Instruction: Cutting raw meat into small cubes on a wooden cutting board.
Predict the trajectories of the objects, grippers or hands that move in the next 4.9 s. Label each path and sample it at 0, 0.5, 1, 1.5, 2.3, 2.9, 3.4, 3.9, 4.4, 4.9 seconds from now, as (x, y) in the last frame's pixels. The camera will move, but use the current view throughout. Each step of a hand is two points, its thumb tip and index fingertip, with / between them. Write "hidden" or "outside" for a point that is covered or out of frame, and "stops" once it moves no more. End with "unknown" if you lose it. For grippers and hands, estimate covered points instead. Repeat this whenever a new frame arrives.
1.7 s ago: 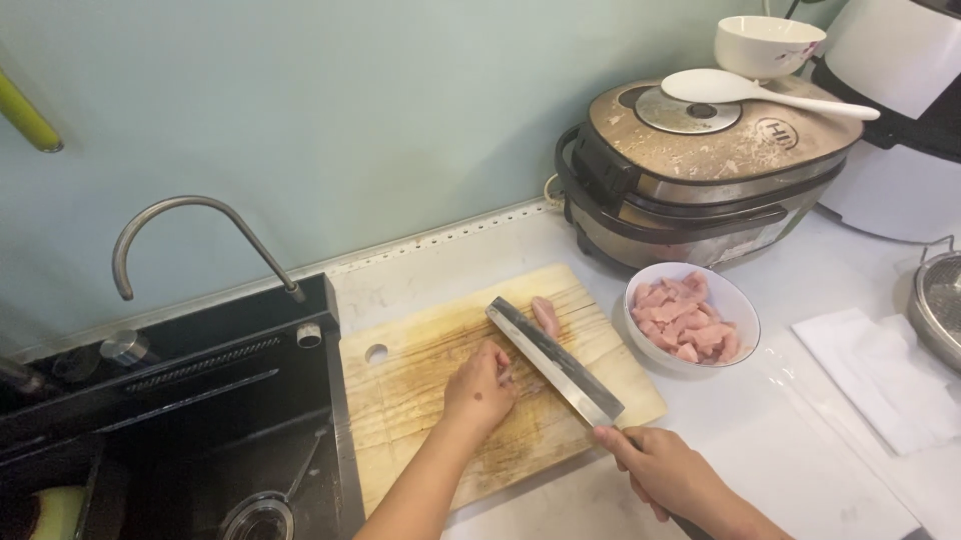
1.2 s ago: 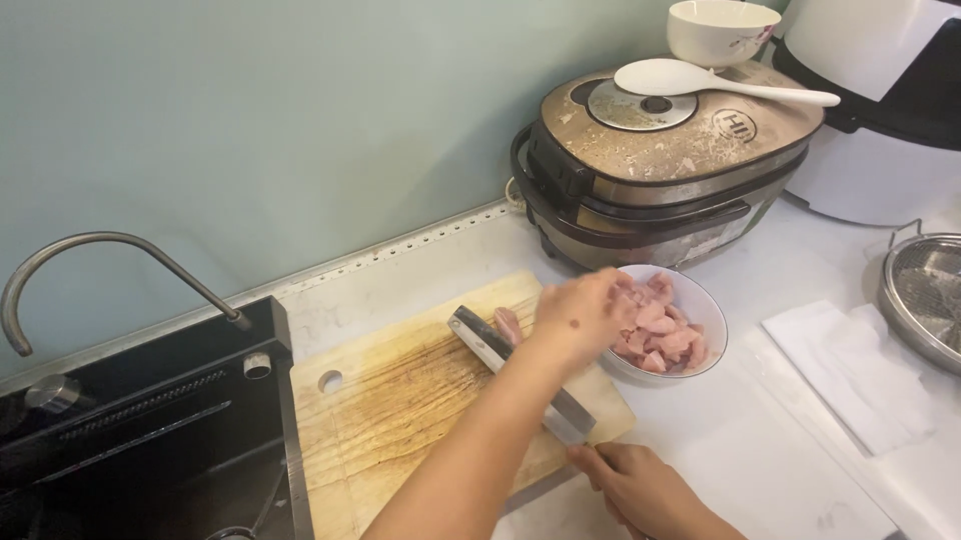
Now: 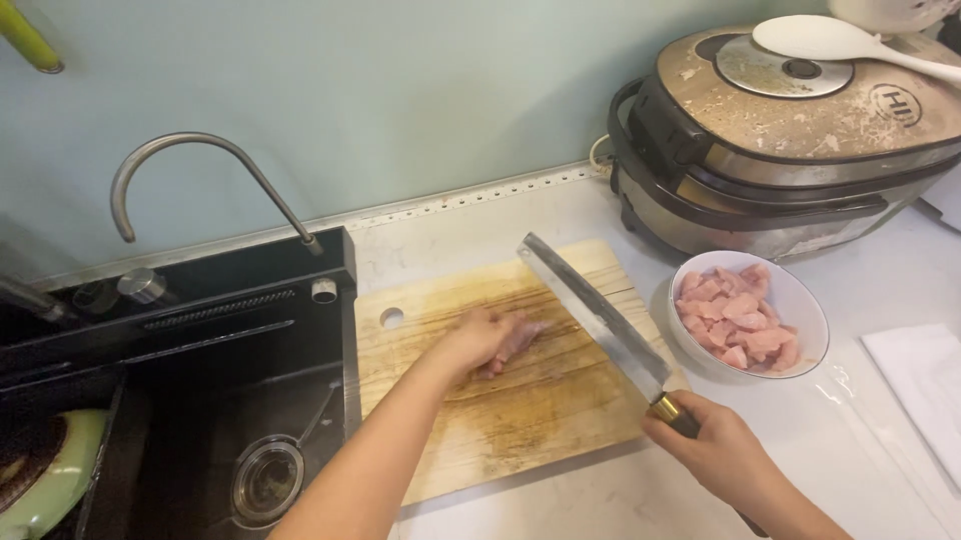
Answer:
steel cleaver with dark handle: (604, 322) (548, 350) (516, 317) (528, 349) (516, 342) (489, 316) (558, 336) (576, 363) (563, 404) (582, 386)
strip of raw meat: (517, 341) (519, 336) (517, 333) (502, 336) (489, 350) (485, 355) (481, 355) (472, 362) hidden hidden
left hand: (518, 317)/(516, 339) (509, 329)/(501, 329) (512, 333)/(502, 327) (500, 338)/(492, 334) (484, 351)/(474, 344) (491, 354)/(485, 348) (475, 367)/(483, 328) (462, 375)/(438, 342) (439, 389)/(428, 362) (453, 390)/(454, 359)
right hand: (648, 424)/(653, 417) (595, 416)/(597, 457) (548, 366)/(555, 406) (576, 411)/(577, 453) (567, 399)/(568, 441) (526, 363)/(534, 401) (612, 447)/(609, 398) (633, 458)/(648, 475) (613, 497)/(640, 512) (640, 467)/(660, 526)

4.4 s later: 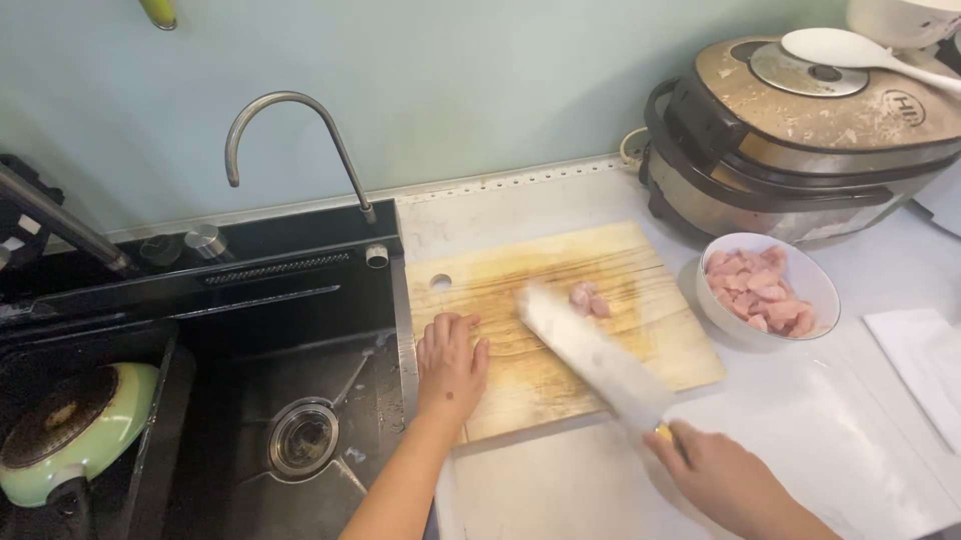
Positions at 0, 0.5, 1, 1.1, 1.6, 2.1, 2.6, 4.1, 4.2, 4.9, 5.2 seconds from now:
steel cleaver with dark handle: (601, 360) (621, 341) (665, 318) (661, 323) (611, 290) (601, 362) (625, 315) (615, 354) (628, 321) (631, 295) (618, 318)
small piece of raw meat: (581, 299) (581, 299) (600, 293) (588, 295) (539, 303) (539, 303) (539, 303) (539, 303) (539, 303) (555, 311) (577, 309)
left hand: (487, 343)/(476, 319) (499, 345)/(500, 317) (590, 339)/(601, 314) (569, 319)/(578, 302) (462, 317)/(465, 297) (467, 341)/(467, 322) (466, 342)/(466, 326) (467, 334)/(468, 319) (471, 331)/(473, 313) (521, 316)/(520, 294) (540, 333)/(536, 336)
right hand: (651, 438)/(672, 454) (678, 408)/(694, 460) (713, 394)/(726, 443) (712, 400)/(727, 446) (658, 388)/(677, 418) (643, 431)/(664, 464) (669, 393)/(688, 429) (672, 415)/(698, 455) (674, 415)/(690, 435) (680, 368)/(695, 420) (662, 386)/(676, 432)

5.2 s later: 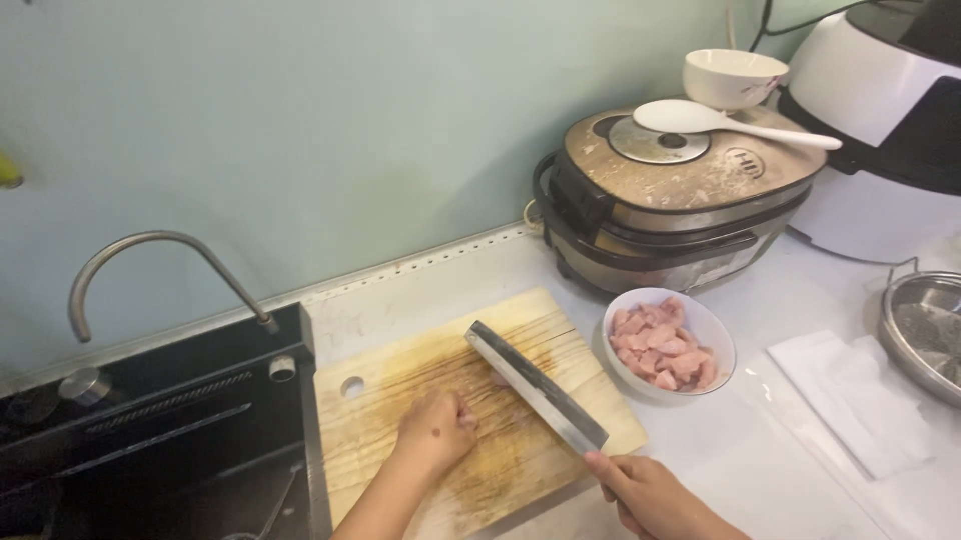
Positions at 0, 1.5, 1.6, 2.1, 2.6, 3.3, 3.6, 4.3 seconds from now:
steel cleaver with dark handle: (541, 390) (574, 381) (572, 384) (558, 387) (572, 402) (586, 456) (596, 367) (611, 398)
small piece of raw meat: hidden (500, 383) (491, 394) (491, 410) (491, 410) (491, 410) (507, 401) hidden
left hand: (465, 420)/(463, 423) (489, 392)/(491, 371) (485, 399)/(486, 374) (450, 421)/(450, 389) (430, 444)/(426, 410) (463, 414)/(463, 387) (505, 402)/(505, 386) (601, 305)/(603, 281)
right hand: (590, 456)/(613, 502) (623, 448)/(644, 503) (622, 453)/(642, 505) (619, 470)/(637, 511) (625, 505)/(648, 535) (645, 536)/outside (651, 451)/(671, 509) (646, 449)/(660, 499)

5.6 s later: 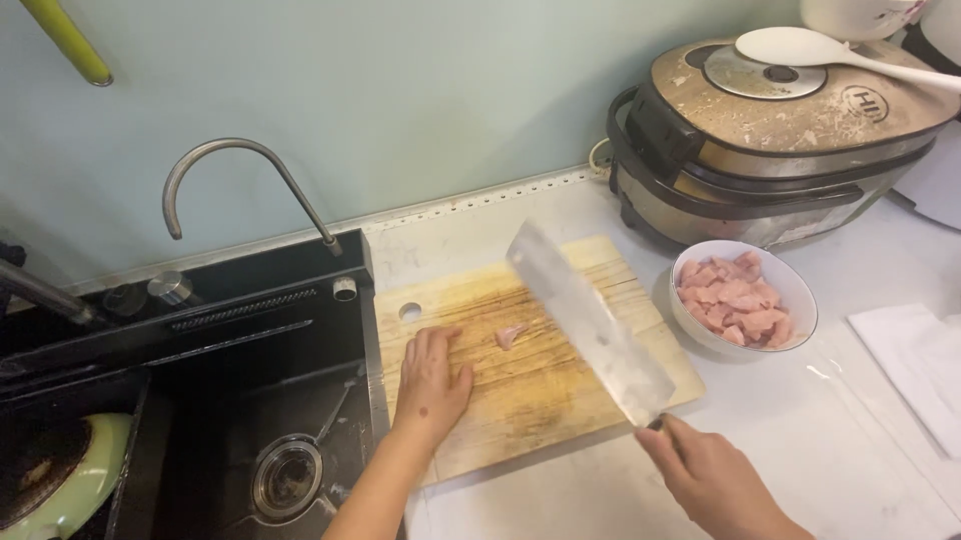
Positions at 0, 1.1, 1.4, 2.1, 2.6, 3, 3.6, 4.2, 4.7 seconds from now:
steel cleaver with dark handle: (598, 330) (581, 389) (581, 391) (635, 345) (672, 329) (650, 338) (605, 338) (590, 374) (617, 319)
small piece of raw meat: (509, 336) (509, 336) (540, 322) (624, 286) hidden hidden hidden hidden hidden
small piece of raw meat: (575, 321) (575, 321) (575, 321) (584, 318) (591, 317) (557, 324) (534, 332) stops
left hand: (469, 371)/(461, 331) (461, 363)/(458, 339) (465, 350)/(466, 325) (634, 290)/(628, 270) (564, 307)/(580, 276) (554, 333)/(552, 321) (490, 372)/(480, 346) (490, 372)/(479, 349) (501, 355)/(492, 326)
right hand: (643, 435)/(662, 457) (634, 458)/(660, 496) (629, 455)/(650, 489) (652, 399)/(659, 446) (706, 409)/(710, 459) (692, 412)/(702, 464) (657, 420)/(680, 463) (641, 441)/(670, 487) (653, 394)/(659, 416)

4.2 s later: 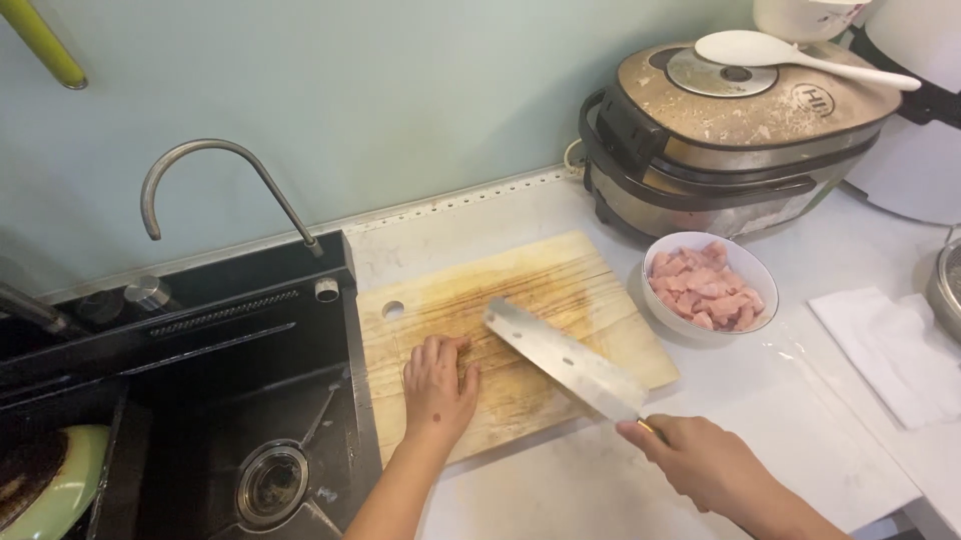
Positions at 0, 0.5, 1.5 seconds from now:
steel cleaver with dark handle: (572, 363) (596, 308) (568, 298)
left hand: (475, 366)/(465, 343) (486, 349)/(476, 321) (690, 280)/(672, 243)
right hand: (622, 425)/(651, 469) (632, 378)/(638, 401) (748, 347)/(755, 351)

